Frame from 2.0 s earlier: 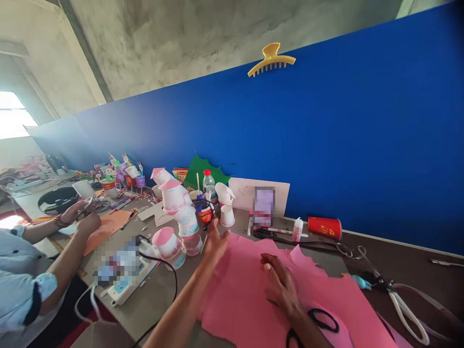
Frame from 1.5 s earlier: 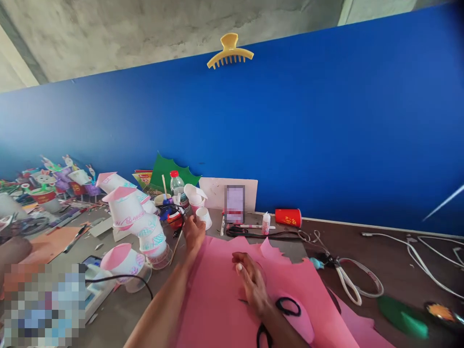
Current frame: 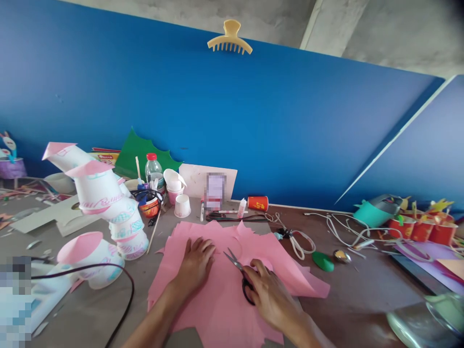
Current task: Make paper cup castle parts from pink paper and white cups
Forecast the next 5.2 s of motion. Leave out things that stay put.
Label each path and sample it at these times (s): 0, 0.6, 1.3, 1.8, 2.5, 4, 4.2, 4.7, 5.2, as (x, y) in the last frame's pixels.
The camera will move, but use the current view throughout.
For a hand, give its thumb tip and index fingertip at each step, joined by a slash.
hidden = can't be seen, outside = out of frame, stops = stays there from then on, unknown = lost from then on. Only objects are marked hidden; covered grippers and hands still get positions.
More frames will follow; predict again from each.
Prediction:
black-handled scissors: (243, 273) (300, 259) (290, 261) (268, 260) (283, 241) (247, 254) (248, 253) (247, 253) (251, 262)
red paper cup: (258, 203) (258, 203) (258, 203) (258, 203) (258, 203) (258, 203) (262, 201) (265, 194) (236, 214)
pink paper sheet with round cutouts: (272, 259) (272, 259) (265, 262) (250, 263) (243, 249) (223, 276) stops
left hand: (209, 256)/(217, 249) (210, 256)/(218, 248) (209, 257)/(217, 250) (220, 274)/(234, 260) (203, 253)/(203, 252) (251, 209)/(253, 211) (268, 206)/(265, 202) (269, 199)/(268, 188) unknown
right hand: (256, 287)/(241, 271) (302, 266)/(296, 253) (294, 259)/(286, 249) (272, 261)/(263, 246) (279, 241)/(277, 229) (259, 266)/(248, 257) (258, 264)/(250, 254) (253, 259)/(250, 250) (254, 255)/(249, 246)

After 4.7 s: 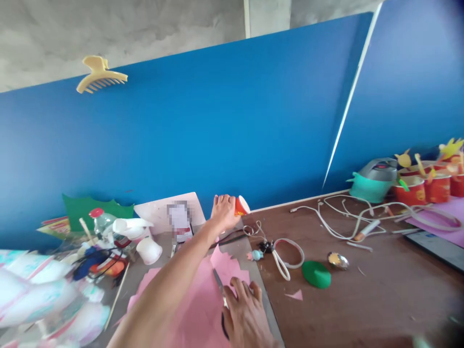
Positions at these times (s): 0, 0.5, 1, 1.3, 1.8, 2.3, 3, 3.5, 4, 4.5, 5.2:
black-handled scissors: (223, 295) (226, 308) (230, 323) stops
red paper cup: (239, 207) (207, 244) (159, 301) (159, 297) (163, 293) (175, 288) (177, 289) (174, 293) stops
white and teal pen: (174, 249) (174, 249) (173, 249) (180, 252) (197, 258) (211, 263) (213, 261) (216, 258) (220, 252) stops
right hand: (226, 305)/(221, 292) (225, 299)/(219, 287) (171, 265)/(171, 258) (164, 264)/(163, 257) (197, 256)/(204, 263) (217, 261)/(221, 264) (219, 258)/(221, 259) (223, 254)/(224, 257) (227, 249)/(228, 252) stops

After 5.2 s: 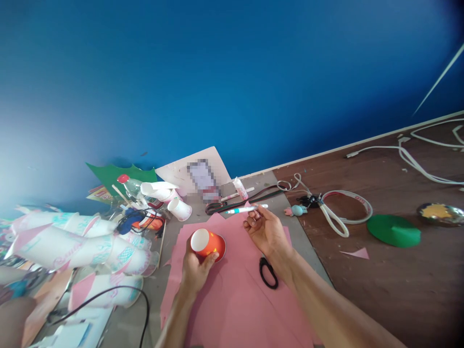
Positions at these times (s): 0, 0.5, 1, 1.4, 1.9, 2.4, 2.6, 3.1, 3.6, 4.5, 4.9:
white and teal pen: (247, 209) (247, 209) (247, 209) (246, 211) (242, 212) (239, 262) (235, 265) (232, 263) (230, 289) (249, 240) (193, 231)
right hand: (256, 202)/(257, 208) (256, 202)/(257, 208) (256, 203)/(257, 208) (255, 204)/(257, 212) (244, 214)/(247, 213) (232, 264)/(230, 256) (230, 269)/(223, 262) (229, 266)/(221, 260) (227, 292)/(217, 288) (245, 241)/(245, 235) (186, 244)/(182, 228)

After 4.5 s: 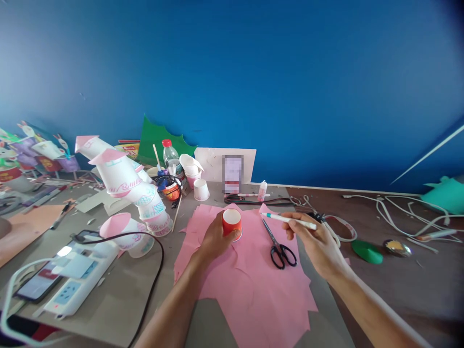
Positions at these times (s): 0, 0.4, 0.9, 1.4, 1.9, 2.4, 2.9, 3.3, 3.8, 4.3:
red paper cup: (232, 223) (233, 224) (231, 233) (231, 234) (232, 227) (234, 224) (235, 216) stops
white and teal pen: (289, 220) (238, 203) (223, 210) (223, 206) (250, 190) (219, 193) (210, 204) (204, 214) (201, 212) (219, 200)
left hand: (236, 230)/(230, 215) (236, 229)/(233, 217) (226, 232)/(227, 219) (221, 235)/(238, 231) (224, 233)/(240, 228) (220, 231)/(236, 227) (221, 229)/(233, 230) (222, 229)/(234, 228) (223, 228)/(233, 229) (223, 228)/(232, 231)
right hand: (289, 219)/(281, 218) (231, 211)/(226, 198) (225, 226)/(214, 210) (228, 226)/(216, 208) (245, 192)/(242, 190) (211, 197)/(218, 204) unknown

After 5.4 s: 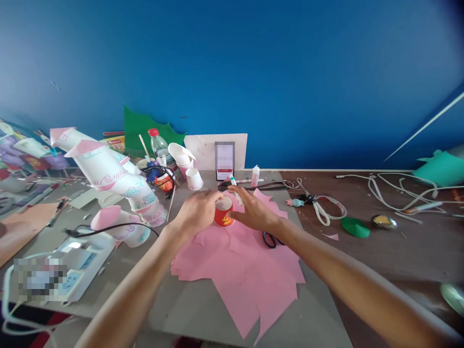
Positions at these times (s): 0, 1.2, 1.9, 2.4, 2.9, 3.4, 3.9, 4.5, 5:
red paper cup: (223, 213) (303, 211) stops
white and teal pen: (234, 184) (283, 199) (262, 197) (264, 199) (269, 199) (268, 199) (271, 206) (218, 195) (243, 203)
pink paper sheet with round cutouts: (243, 256) (237, 239) (239, 241) (240, 241) (240, 240) (245, 246) (230, 249) (233, 259) (242, 260)
left hand: (211, 203)/(222, 201) (199, 220)/(202, 211) (214, 229)/(220, 220) unknown
right hand: (229, 213)/(227, 189) (271, 217)/(272, 196) (258, 216)/(256, 205) (261, 220)/(261, 209) (263, 217)/(265, 213) (264, 216)/(262, 206) (261, 215)/(259, 201) (219, 205)/(212, 202) (237, 217)/(233, 206)

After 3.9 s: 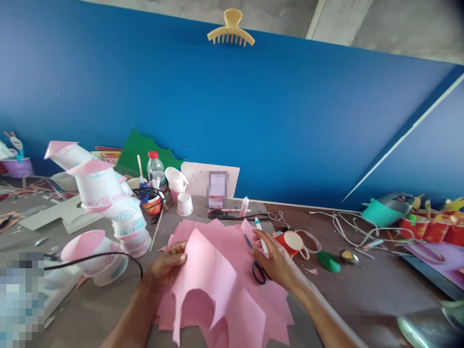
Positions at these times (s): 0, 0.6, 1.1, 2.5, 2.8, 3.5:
white and teal pen: (262, 238) (211, 223) (235, 233) (258, 209) (250, 220) (197, 203)
pink paper sheet with round cutouts: (221, 285) (223, 298) (232, 299) (214, 260) (214, 261) (215, 264)
left hand: (185, 258)/(196, 252) (203, 282)/(214, 276) (211, 267)/(215, 266) (199, 241)/(203, 233) unknown
right hand: (253, 247)/(251, 232) (211, 234)/(204, 231) (230, 248)/(226, 236) (247, 224)/(249, 207) (245, 234)/(242, 221) (190, 217)/(191, 208)

